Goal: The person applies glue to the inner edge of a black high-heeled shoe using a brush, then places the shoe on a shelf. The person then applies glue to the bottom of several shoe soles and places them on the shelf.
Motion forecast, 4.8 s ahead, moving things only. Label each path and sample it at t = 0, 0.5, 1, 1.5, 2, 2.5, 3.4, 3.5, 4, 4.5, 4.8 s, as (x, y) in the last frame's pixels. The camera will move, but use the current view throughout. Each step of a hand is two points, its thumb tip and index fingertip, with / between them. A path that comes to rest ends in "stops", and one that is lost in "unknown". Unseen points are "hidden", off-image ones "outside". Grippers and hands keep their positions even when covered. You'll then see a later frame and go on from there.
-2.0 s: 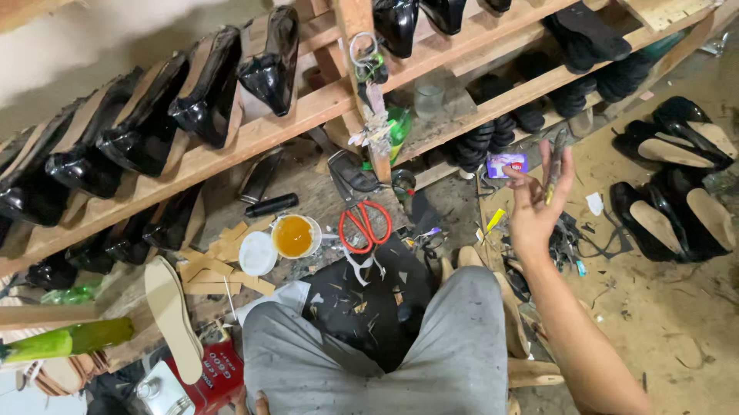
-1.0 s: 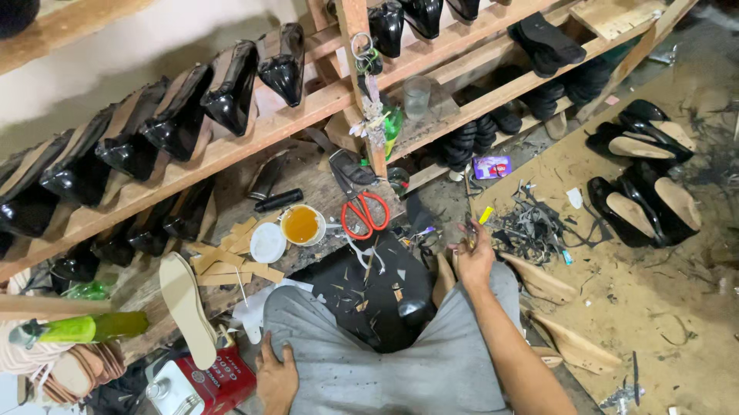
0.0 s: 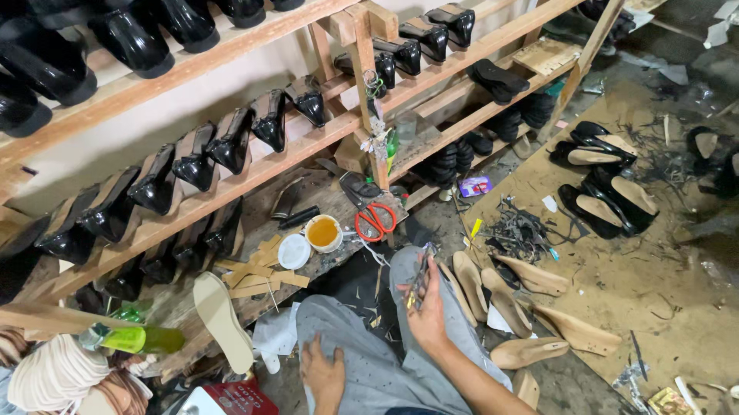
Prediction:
glue brush with yellow-tipped handle: (419, 280) (430, 277) (444, 266) (442, 267) (491, 235) (422, 264) (452, 203) (452, 203) (456, 202) (403, 251) (429, 215)
stack of black rubber soles: hidden hidden hidden outside (390, 240) (347, 244) (337, 261) (337, 262) (341, 259) stops
black rubber sole: hidden hidden hidden hidden hidden hidden (371, 224) (378, 216) (394, 202) (349, 239) (354, 233)
left hand: (339, 340)/(317, 323) (441, 160)/(443, 129) unknown
right hand: (410, 297)/(433, 259) (423, 296)/(447, 256) (430, 280)/(467, 245) (428, 278)/(458, 245) (464, 257)/(495, 218) (379, 316)/(433, 235) (429, 242)/(422, 186) (432, 237)/(420, 189) (445, 232)/(427, 198) (373, 300)/(402, 211) (388, 279)/(433, 191)

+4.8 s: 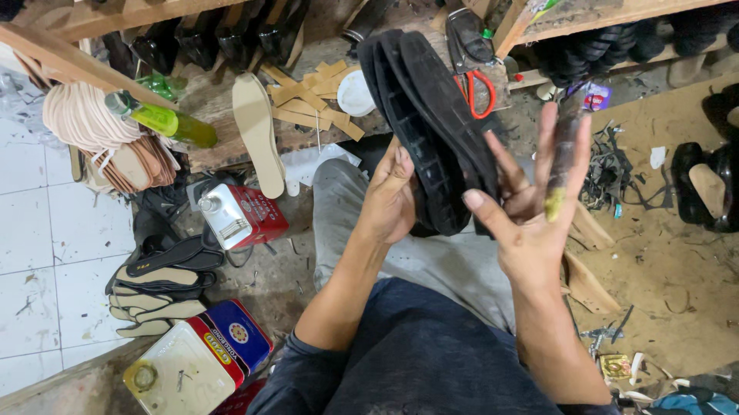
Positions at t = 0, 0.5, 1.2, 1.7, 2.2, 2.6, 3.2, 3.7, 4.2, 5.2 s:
glue brush with yellow-tipped handle: (563, 150) (508, 164) (458, 165) (565, 119) (582, 172) (587, 204) (575, 213) (599, 142) outside (626, 52)
stack of black rubber soles: (413, 138) (424, 135) (387, 167) (386, 164) (417, 183) (433, 184) (436, 76) (434, 79) (428, 82) (421, 87)
black rubber sole: (450, 124) (445, 132) (404, 156) (490, 132) (510, 151) (531, 187) (527, 188) (536, 126) outside outside
left hand: (406, 150)/(425, 119) (427, 160)/(430, 134) (397, 188)/(390, 157) (394, 190)/(396, 152) (420, 189)/(422, 165) (436, 183)/(434, 160) (456, 101)/(425, 61) (449, 89)/(441, 50) (452, 74)/(420, 36) (438, 89)/(412, 53)
right hand: (463, 199)/(590, 119) (430, 203)/(542, 139) (408, 209)/(481, 141) (492, 152)/(586, 115) (501, 177)/(612, 163) (521, 202)/(625, 197) (517, 209)/(611, 205) (531, 144)/(637, 133) outside (577, 48)/(683, 33)

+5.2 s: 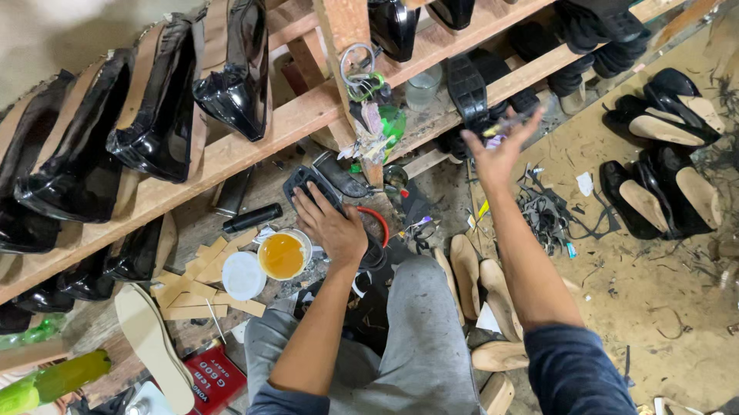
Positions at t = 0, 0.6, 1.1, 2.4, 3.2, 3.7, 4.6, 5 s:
glue brush with yellow-tipped handle: (508, 124) (542, 49) outside (647, 107) (537, 326) (510, 371) (653, 58) (563, 61)
stack of black rubber soles: (329, 211) (331, 211) (332, 212) (330, 211) (331, 247) (314, 230) (328, 224) (331, 222)
black rubber sole: (600, 20) (600, 20) (611, 12) (570, 76) (429, 224) (395, 301) (589, 52) (523, 49)
left hand: (348, 205)/(307, 184) (349, 207)/(307, 184) (348, 209)/(305, 187) (351, 203)/(309, 181) (366, 215)/(338, 190) (383, 208)/(340, 182) (354, 215)/(331, 195) (350, 223)/(328, 203)
right hand: (463, 129)/(550, 100) (508, 54)/(594, 17) (606, 25)/outside (635, 99)/(620, 61) (472, 321)/(573, 317) (437, 352)/(543, 390) (564, 55)/(709, 43) (517, 66)/(604, 34)

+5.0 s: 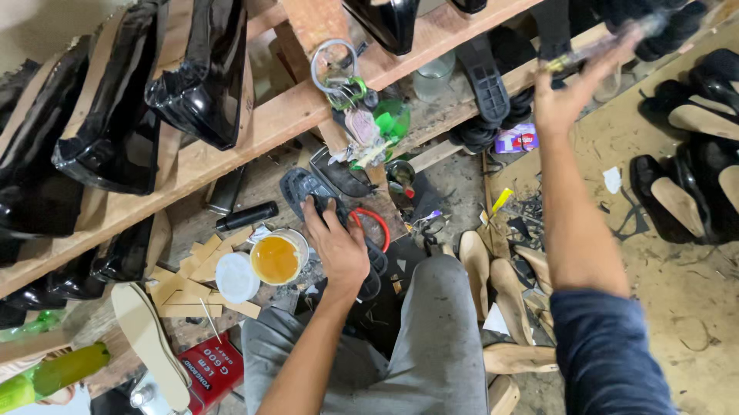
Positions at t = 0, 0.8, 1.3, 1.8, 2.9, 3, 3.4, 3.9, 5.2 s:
glue brush with yellow-tipped handle: (600, 46) (500, 135) (497, 127) (521, 142) (664, 344) (638, 345) (422, 266) (320, 207) outside
stack of black rubber soles: (329, 225) (327, 226) (329, 226) (328, 228) (328, 230) (318, 256) stops
black rubber sole: (553, 32) (552, 53) (552, 53) (552, 53) (552, 53) (552, 53) (552, 53) (552, 53) hidden
black rubber sole: hidden hidden (476, 140) (481, 138) (530, 312) (506, 342) outside outside (268, 359)
left hand: (353, 220)/(330, 199) (351, 219)/(330, 201) (353, 218)/(329, 199) (353, 216)/(331, 198) (375, 192)/(363, 183) (397, 215)/(396, 208) outside/(366, 390) outside/(288, 386) (223, 376)/(232, 318)
right hand: (545, 51)/(653, 15) (462, 128)/(542, 109) (480, 134)/(534, 99) (489, 130)/(552, 116) (584, 333)/(674, 315) (575, 366)/(642, 314) (388, 274)/(385, 243) (315, 224)/(328, 213) outside/(259, 412)

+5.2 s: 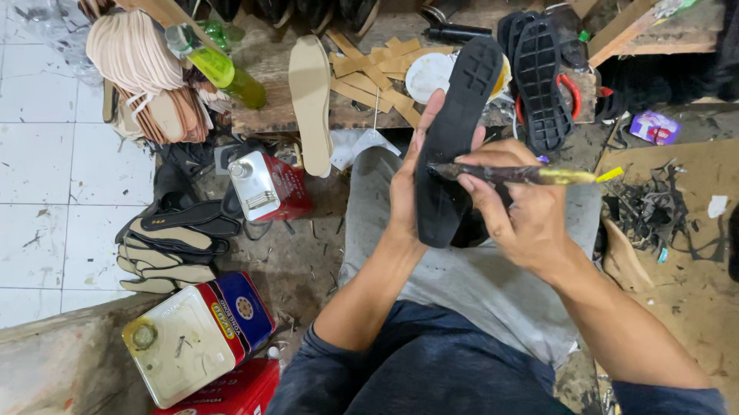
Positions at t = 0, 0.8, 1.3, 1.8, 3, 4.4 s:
glue brush with yellow-tipped handle: (514, 174) (481, 278) (533, 176) (503, 311) (528, 308) (447, 297)
black rubber sole: (455, 141) (458, 133) (468, 146) (456, 149) (471, 120) (454, 124)
left hand: (417, 132)/(439, 94) (424, 127)/(446, 90) (434, 124)/(465, 89) (431, 120)/(462, 87) (428, 100)/(461, 59) (418, 110)/(448, 80)
right hand: (469, 172)/(470, 156) (450, 243)/(438, 222) (476, 190)/(477, 173) (461, 257)/(460, 243) (465, 251)/(472, 232) (436, 271)/(433, 252)

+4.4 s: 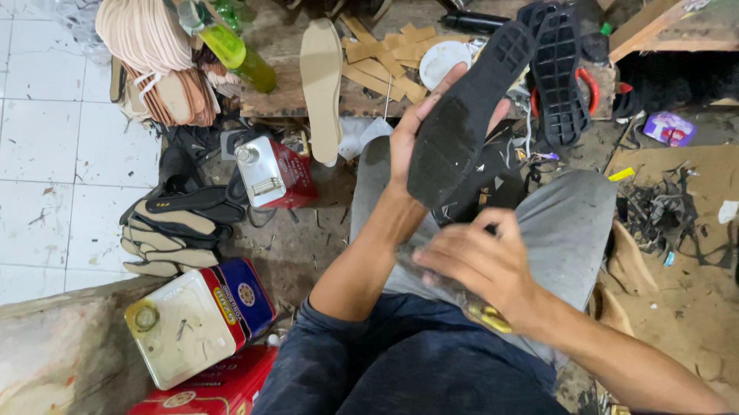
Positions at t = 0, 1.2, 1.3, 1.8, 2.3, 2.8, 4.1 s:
glue brush with yellow-tipped handle: (453, 289) (517, 62) (516, 62) (569, 51) (528, 141) (519, 187) (473, 236)
black rubber sole: (468, 115) (384, 211) (383, 213) (407, 202) (439, 198) (436, 185) (445, 134)
left hand: (431, 99)/(463, 69) (357, 179)/(389, 152) (355, 183)/(389, 156) (386, 177)/(398, 138) (402, 164)/(439, 124) (359, 153)/(437, 119) (361, 140)/(441, 113)
right hand: (442, 263)/(440, 244) (504, 77)/(512, 71) (503, 76)/(515, 74) (523, 79)/(525, 77) (473, 149)/(473, 136) (457, 183)/(453, 166) (450, 222)/(445, 200)

